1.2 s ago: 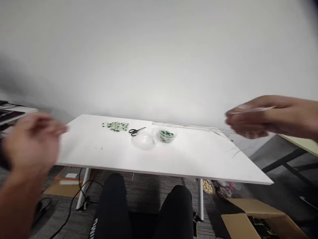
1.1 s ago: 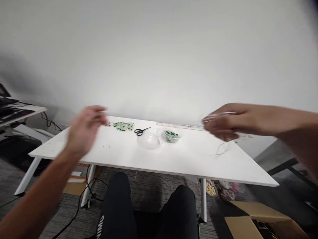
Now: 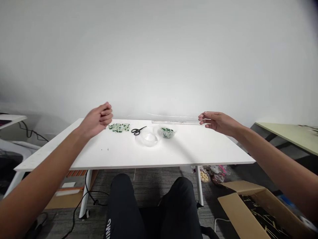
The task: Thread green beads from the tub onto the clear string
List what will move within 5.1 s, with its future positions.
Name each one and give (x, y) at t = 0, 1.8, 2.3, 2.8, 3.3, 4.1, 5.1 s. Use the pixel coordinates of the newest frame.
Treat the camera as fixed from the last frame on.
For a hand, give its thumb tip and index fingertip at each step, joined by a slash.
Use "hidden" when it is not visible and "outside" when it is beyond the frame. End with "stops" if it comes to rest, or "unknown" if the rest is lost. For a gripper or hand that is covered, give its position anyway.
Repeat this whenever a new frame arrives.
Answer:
clear string: (159, 116) hidden hidden (122, 144) (168, 112) (177, 91) (152, 87)

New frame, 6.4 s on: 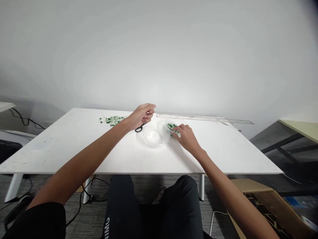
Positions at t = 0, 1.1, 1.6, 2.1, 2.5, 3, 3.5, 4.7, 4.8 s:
clear string: (156, 118) (155, 113) (160, 115) (158, 117) (159, 124) (158, 121) (157, 120) (150, 120) (149, 118)
left hand: (156, 107)/(151, 111) (155, 101)/(156, 103) (159, 106)/(160, 113) (158, 113)/(152, 119) (143, 93)/(149, 101) (162, 121)/(161, 121) (153, 115)/(151, 119) (147, 118)/(147, 121) (149, 115)/(149, 118)
right hand: (174, 132)/(173, 130) (177, 145)/(174, 140) (162, 114)/(161, 108) (159, 115)/(159, 116) (161, 118)/(162, 121) (167, 113)/(165, 115) (172, 118)/(167, 121) (155, 124)/(153, 116) (149, 123)/(147, 117)

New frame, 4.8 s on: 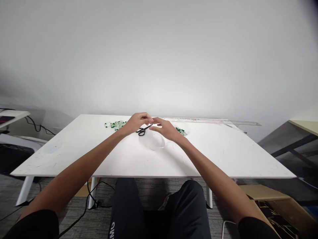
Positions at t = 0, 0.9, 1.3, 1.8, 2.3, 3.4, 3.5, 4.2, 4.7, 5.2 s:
clear string: (152, 122) (164, 127) (168, 122) (167, 110) (159, 90) (150, 114) (148, 118) (157, 115) stops
empty clear plastic bowl: (154, 141) (154, 141) (154, 141) (154, 141) (154, 141) (153, 135) (151, 134) (152, 140) stops
left hand: (152, 119)/(152, 122) (163, 125)/(164, 115) (169, 123)/(170, 124) (172, 99)/(170, 103) (166, 80)/(164, 87) (150, 114)/(149, 117) (149, 117)/(147, 120) (158, 115)/(156, 118) (158, 114)/(157, 117) (156, 115)/(154, 119)
right hand: (152, 127)/(150, 121) (168, 125)/(167, 130) (171, 122)/(170, 129) (172, 141)/(172, 141) (169, 143)/(169, 142) (165, 134)/(164, 135) (159, 136)/(158, 136) (172, 130)/(173, 128) (171, 132)/(173, 131) (172, 127)/(174, 130)

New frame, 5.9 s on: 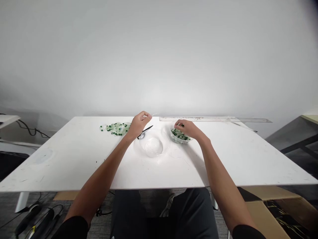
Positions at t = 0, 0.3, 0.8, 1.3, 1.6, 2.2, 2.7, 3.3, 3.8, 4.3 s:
clear string: (151, 118) (152, 118) (150, 118) (153, 117) (156, 123) (158, 125) stops
green bead: hidden hidden hidden (165, 116) (164, 122) stops
left hand: (151, 117)/(149, 121) (152, 118)/(151, 121) (151, 118)/(148, 121) (152, 117)/(150, 121) (154, 124)/(153, 125) (155, 125)/(154, 127) stops
right hand: (176, 126)/(176, 128) (175, 127)/(173, 128) (179, 133)/(177, 131) (169, 115)/(167, 116) (170, 118)/(168, 119) (169, 120)/(169, 120) (168, 121)/(168, 121) stops

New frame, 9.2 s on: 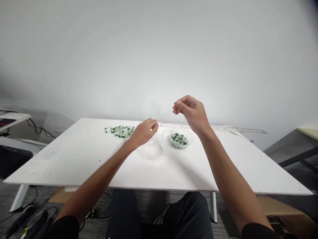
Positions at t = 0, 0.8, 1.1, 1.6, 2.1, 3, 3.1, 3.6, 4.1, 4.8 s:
clear string: (166, 114) (149, 119) (142, 119) (140, 125) (154, 130) (150, 129) (148, 129) (154, 125) (150, 120) (148, 121)
left hand: (157, 125)/(158, 129) (152, 106)/(153, 118) (143, 100)/(145, 113) (143, 115)/(145, 125) (154, 129)/(145, 138) (141, 129)/(140, 123) (146, 128)/(145, 117) (155, 127)/(155, 129) (150, 119)/(148, 121) (148, 121)/(147, 124)
right hand: (177, 104)/(176, 107) (171, 155)/(171, 159) (180, 150)/(177, 155) (183, 151)/(182, 155) (158, 133)/(155, 131) (152, 125)/(152, 131) (150, 125)/(151, 132) (155, 124)/(158, 132) (177, 140)/(176, 140) (175, 141)/(173, 135)

